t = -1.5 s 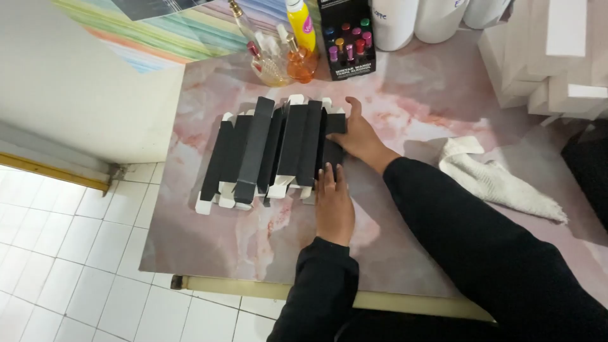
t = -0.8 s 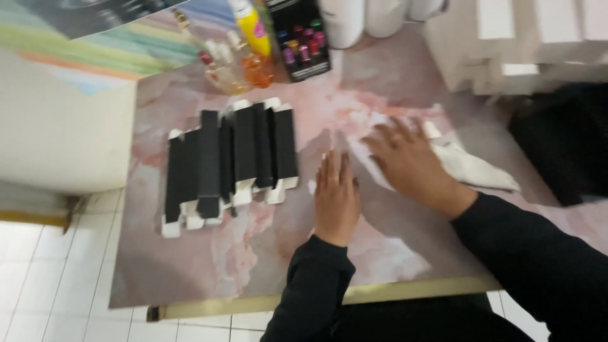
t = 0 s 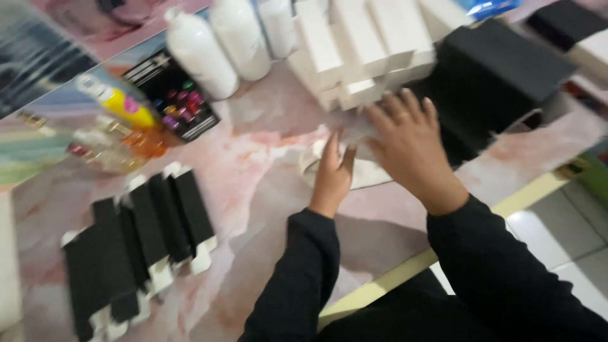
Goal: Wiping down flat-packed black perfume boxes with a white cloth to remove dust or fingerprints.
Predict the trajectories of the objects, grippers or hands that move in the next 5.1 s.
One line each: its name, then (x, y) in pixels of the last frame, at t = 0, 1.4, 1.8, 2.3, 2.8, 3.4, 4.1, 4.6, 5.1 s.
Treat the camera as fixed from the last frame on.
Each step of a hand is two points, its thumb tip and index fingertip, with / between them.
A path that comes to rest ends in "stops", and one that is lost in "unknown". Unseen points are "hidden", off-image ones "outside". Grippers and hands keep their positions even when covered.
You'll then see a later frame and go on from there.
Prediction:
black perfume box: hidden (243, 175) (249, 168) (249, 173) (252, 175) (252, 171) (254, 172) (265, 175) (311, 176)
left hand: (354, 145)/(342, 125) (246, 181)/(237, 174) (254, 178)/(247, 168) (269, 182)/(248, 171) (275, 185)/(250, 172) (268, 182)/(250, 174) (268, 182)/(248, 174) (284, 187)/(265, 172) (317, 204)/(299, 172)
right hand: (369, 142)/(367, 107) (286, 192)/(276, 154) (290, 189)/(283, 158) (295, 185)/(291, 161) (304, 185)/(294, 155) (295, 193)/(287, 166) (302, 180)/(291, 162) (303, 200)/(285, 160) (310, 156)/(311, 159)

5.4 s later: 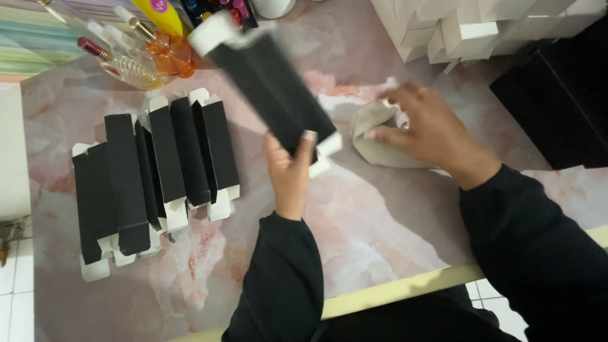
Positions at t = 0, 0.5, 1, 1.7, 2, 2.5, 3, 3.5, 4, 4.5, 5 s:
black perfume box: (274, 93) (285, 93) (337, 93) (353, 96) (359, 101) (384, 116) (377, 106) (337, 96) (385, 122) (349, 96) (344, 97)
white cloth: (385, 138) (371, 115) (375, 124) (376, 132) (363, 150) (414, 101) (378, 142) (362, 168) (404, 123) (369, 158) (382, 157)
left hand: (309, 134)/(291, 121) (305, 138)/(288, 117) (336, 151)/(324, 121) (345, 163)/(339, 132) (348, 162)/(313, 125) (365, 169)/(334, 119) (352, 165)/(342, 152) (333, 147)/(328, 134) (366, 169)/(366, 156) (337, 154)/(333, 133) (336, 145)/(328, 129)
right hand: (371, 135)/(378, 96) (394, 120)/(394, 117) (402, 114)/(400, 106) (383, 112)/(380, 110) (349, 146)/(354, 137) (419, 71)/(422, 64) (375, 120)/(380, 108) (354, 158)/(361, 146) (402, 86)/(414, 80) (365, 154)/(366, 140) (367, 149)/(370, 133)

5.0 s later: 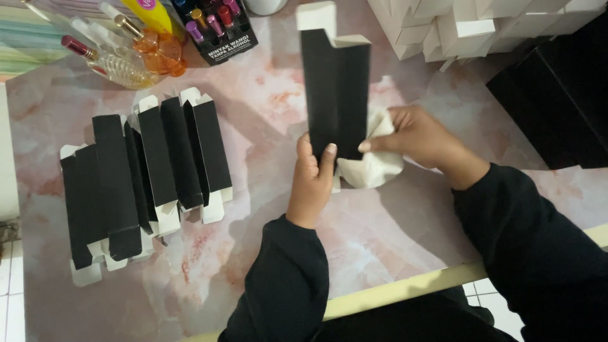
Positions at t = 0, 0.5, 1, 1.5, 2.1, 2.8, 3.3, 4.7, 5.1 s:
black perfume box: (336, 97) (326, 95) (364, 114) (352, 102) (375, 117) (364, 109) (372, 93) (265, 140) (280, 139)
white cloth: (374, 160) (364, 156) (386, 129) (380, 161) (394, 139) (378, 158) (405, 110) (387, 108) (378, 137)
left hand: (329, 147)/(321, 130) (327, 146)/(318, 128) (353, 165)/(348, 150) (340, 150)/(336, 133) (362, 172)/(358, 154) (346, 156)/(343, 141) (288, 142)/(313, 119) (292, 141)/(292, 134) (307, 147)/(306, 147)
right hand: (361, 150)/(364, 133) (354, 140)/(353, 111) (383, 95)/(392, 81) (371, 148)/(369, 122) (383, 94)/(392, 77) (366, 140)/(370, 106) (439, 53)/(440, 67) (404, 125)/(387, 89) (373, 132)/(366, 113)

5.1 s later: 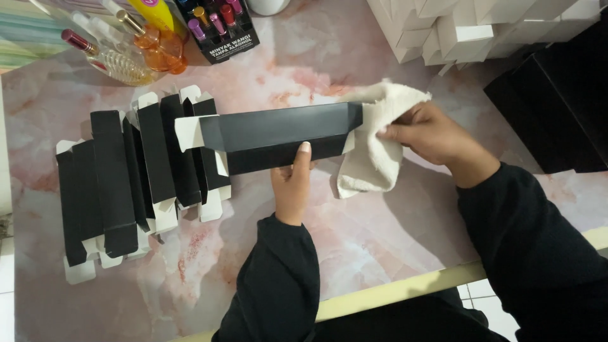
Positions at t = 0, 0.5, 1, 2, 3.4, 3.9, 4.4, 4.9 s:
black perfume box: (280, 138) (287, 130) (288, 129) (299, 116) (338, 131) (320, 126) (314, 125) (346, 143)
white cloth: (378, 138) (373, 150) (376, 148) (334, 162) (368, 165) (360, 178) (395, 186) (385, 186)
left hand: (308, 146)/(306, 146) (293, 132)/(299, 138) (302, 136)/(296, 124) (318, 150)/(318, 125) (341, 151)/(332, 142) (317, 147)/(312, 149) (308, 143)/(295, 132) (341, 152)/(335, 142)
right hand: (374, 133)/(366, 114) (362, 145)/(356, 127) (361, 133)/(362, 110) (337, 203)/(318, 139) (360, 142)/(360, 128) (345, 164)/(343, 146) (399, 177)/(384, 166) (369, 112)/(361, 119)

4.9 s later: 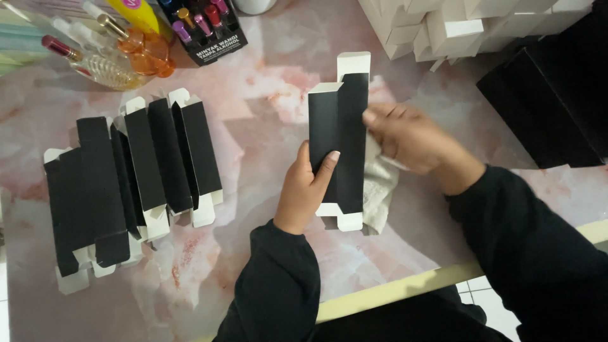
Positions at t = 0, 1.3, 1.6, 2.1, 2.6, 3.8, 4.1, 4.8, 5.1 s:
black perfume box: (338, 144) (320, 135) (335, 141) (360, 163) (314, 142) (288, 128) (280, 129) (291, 130) (299, 130)
white cloth: (379, 188) (384, 138) (370, 149) (389, 133) (378, 125) (376, 136) (377, 124) (361, 142) (367, 147)
left hand: (334, 154)/(328, 144) (322, 147)/(311, 160) (334, 155)/(327, 158) (356, 171)/(355, 152) (323, 157)/(311, 132) (291, 142)/(274, 133) (284, 144)/(270, 135) (285, 145)/(277, 138) (302, 138)/(284, 124)
right hand: (360, 113)/(353, 120) (417, 81)/(427, 81) (378, 119)/(374, 112) (385, 114)/(401, 70) (375, 110)/(405, 74) (387, 95)/(374, 76) (428, 79)/(392, 65) (358, 147)/(354, 90) (356, 139)/(359, 97)

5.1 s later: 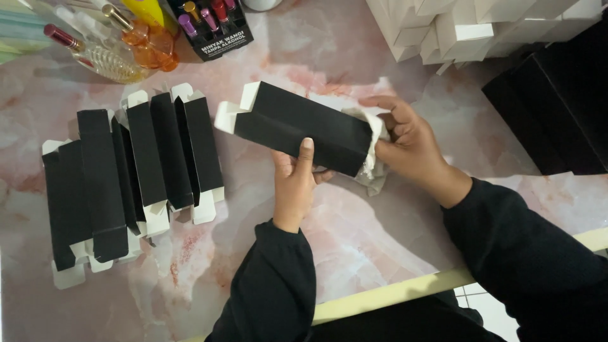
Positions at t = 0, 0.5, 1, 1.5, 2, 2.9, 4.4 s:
black perfume box: (304, 128) (306, 131) (276, 114) (360, 144) (348, 137) (320, 138) (367, 169)
white cloth: (372, 147) (375, 160) (382, 120) (391, 111) (368, 150) (362, 158) (396, 118)
left hand: (307, 136)/(289, 122) (308, 138)/(282, 118) (303, 141)/(281, 119) (351, 180)/(347, 149) (346, 169)/(332, 133) (346, 173)/(300, 124) (359, 166)/(345, 141)
right hand: (361, 139)/(365, 97) (360, 143)/(355, 109) (411, 86)/(385, 93) (393, 104)/(415, 78) (362, 154)/(364, 111) (361, 180)/(351, 159) (395, 96)/(394, 88)

